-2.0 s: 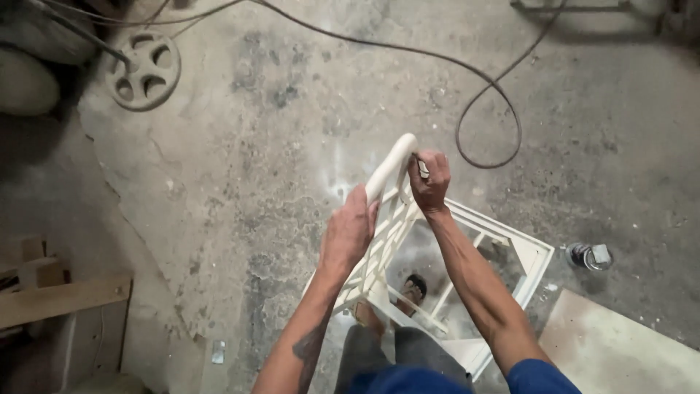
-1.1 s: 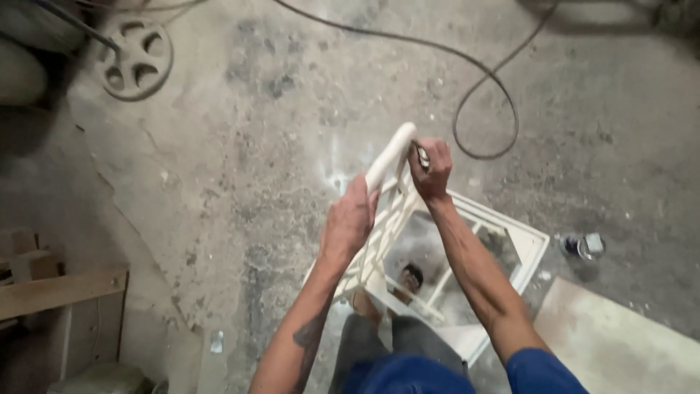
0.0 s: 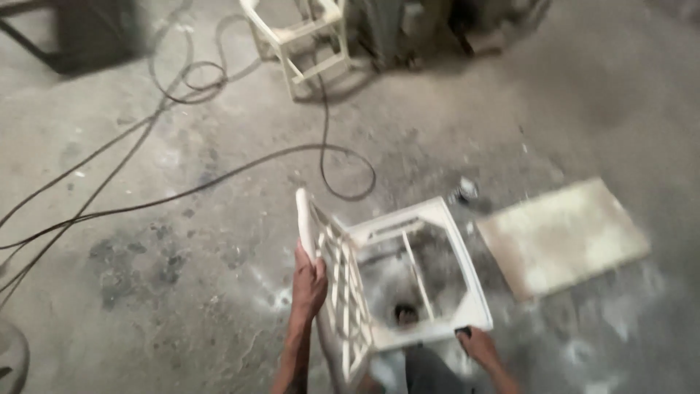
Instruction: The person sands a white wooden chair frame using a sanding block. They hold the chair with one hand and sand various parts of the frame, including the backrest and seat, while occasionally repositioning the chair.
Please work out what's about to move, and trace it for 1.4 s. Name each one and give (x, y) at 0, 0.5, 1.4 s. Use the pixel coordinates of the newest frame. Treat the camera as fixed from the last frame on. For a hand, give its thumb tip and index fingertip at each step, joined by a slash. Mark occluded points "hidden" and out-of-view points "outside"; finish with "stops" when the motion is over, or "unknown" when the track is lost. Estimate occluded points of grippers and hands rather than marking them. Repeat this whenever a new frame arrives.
white lattice-back chair frame: (366, 279) (389, 292) (406, 292)
flat black sanding block: (463, 332) outside outside
left hand: (318, 263)/(305, 244) (337, 347)/(310, 324) (317, 326)/(302, 347)
right hand: (459, 333)/(465, 336) (494, 390)/(499, 393) outside

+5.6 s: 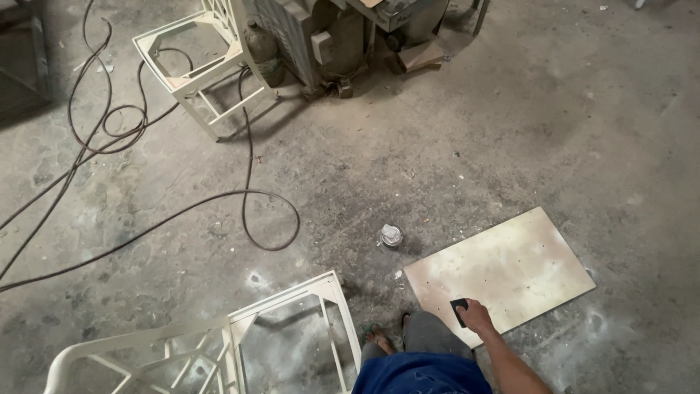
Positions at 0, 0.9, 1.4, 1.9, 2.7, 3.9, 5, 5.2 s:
white lattice-back chair frame: hidden hidden (225, 392) outside outside outside outside outside
flat black sanding block: (459, 311) (455, 306) (426, 294) outside outside outside outside outside
right hand: (455, 305)/(463, 299) (447, 302)/(451, 299) (413, 291)/(419, 296) outside outside outside outside outside

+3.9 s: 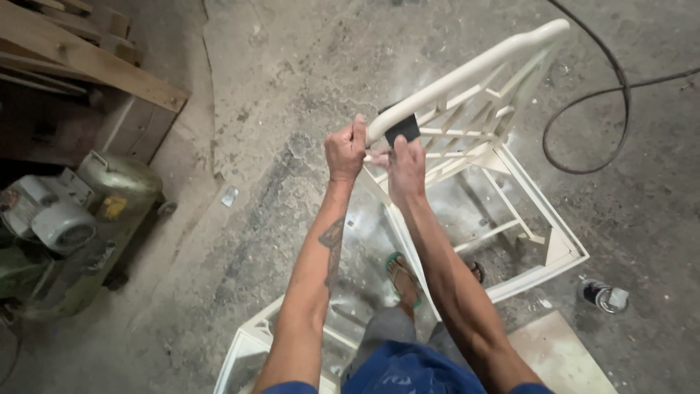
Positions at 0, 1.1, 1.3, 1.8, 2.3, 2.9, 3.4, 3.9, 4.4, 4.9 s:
flat black sanding block: (400, 127) (403, 137) (400, 132) (422, 137) (427, 149) (397, 136) (402, 134) (410, 190) (403, 129) (402, 127)
right hand: (399, 141)/(392, 153) (401, 140)/(395, 139) (400, 136)/(395, 137) (420, 152)/(416, 150) (429, 164)/(428, 151) (395, 147)/(383, 129) (402, 153)/(392, 132) (413, 201)/(409, 181) (407, 147)/(401, 122) (408, 147)/(402, 122)

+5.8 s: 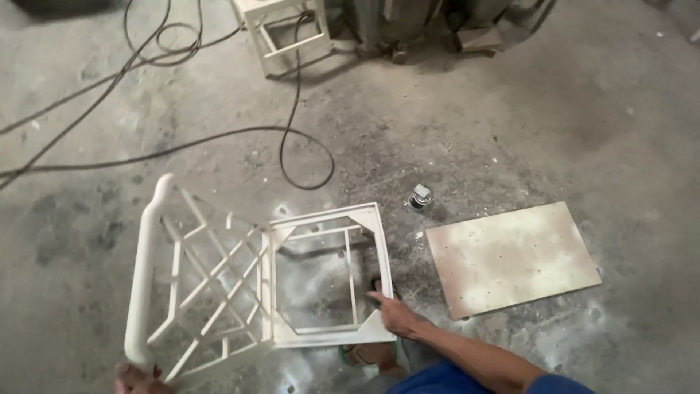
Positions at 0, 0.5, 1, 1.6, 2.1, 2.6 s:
white lattice-back chair frame: (262, 279) (270, 280) (276, 281) (266, 280) (262, 272) (258, 267)
flat black sanding block: (375, 299) (422, 275) (528, 275) (446, 273) (431, 246) (423, 244)
right hand: (383, 310)/(366, 293) (428, 285)/(420, 267) (532, 276)/(529, 265) (449, 274)/(453, 272) (432, 253)/(439, 250) (427, 249)/(421, 245)

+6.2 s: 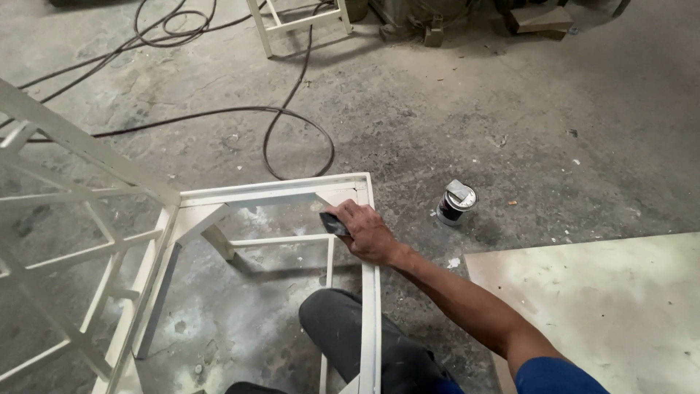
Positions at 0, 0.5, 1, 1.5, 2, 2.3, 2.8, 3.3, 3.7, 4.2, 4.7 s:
white lattice-back chair frame: (164, 268) (157, 304) (133, 347) (161, 315) (178, 306) (179, 301) (184, 303) (184, 302) (179, 302) (184, 303) (161, 312)
flat black sanding block: (334, 223) (336, 187) (337, 191) (297, 176) (176, 190) (170, 187) (157, 178) (139, 169) (132, 165) (162, 186) (281, 193)
right hand: (336, 235)/(324, 211) (332, 185)/(323, 169) (332, 192)/(323, 179) (289, 176)/(297, 178) (167, 192)/(171, 187) (160, 186)/(167, 185) (143, 177)/(151, 177) (127, 169)/(135, 169) (121, 164)/(130, 163) (151, 186)/(160, 185) (275, 194)/(283, 193)

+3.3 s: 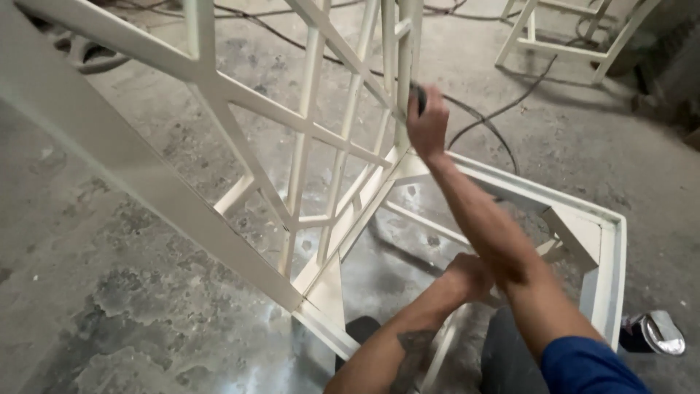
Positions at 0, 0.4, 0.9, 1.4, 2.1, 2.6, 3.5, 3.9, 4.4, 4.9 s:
white lattice-back chair frame: (347, 224) (345, 222) (347, 225) (345, 222) (359, 219) (354, 215) (350, 217) (344, 214) (337, 217) (335, 213)
flat black sanding block: (418, 98) (419, 92) (414, 122) (506, 193) (505, 188) (501, 187) (508, 183) stops
left hand: (504, 282)/(489, 285) (489, 295)/(482, 290) (483, 274)/(474, 273) (466, 276)/(464, 265) (453, 240)/(463, 228) (447, 238)/(458, 229) (453, 240)/(459, 229) (436, 179)/(417, 144) (437, 105)/(388, 84) (424, 149)/(402, 128)
right hand: (412, 93)/(414, 96) (414, 86)/(417, 89) (408, 117)/(411, 120) (500, 191)/(506, 195) (502, 187)/(503, 190) (498, 187)/(500, 189) (506, 184)/(506, 181) (514, 176)/(512, 175) (510, 180)/(510, 177) (506, 179)/(508, 176)

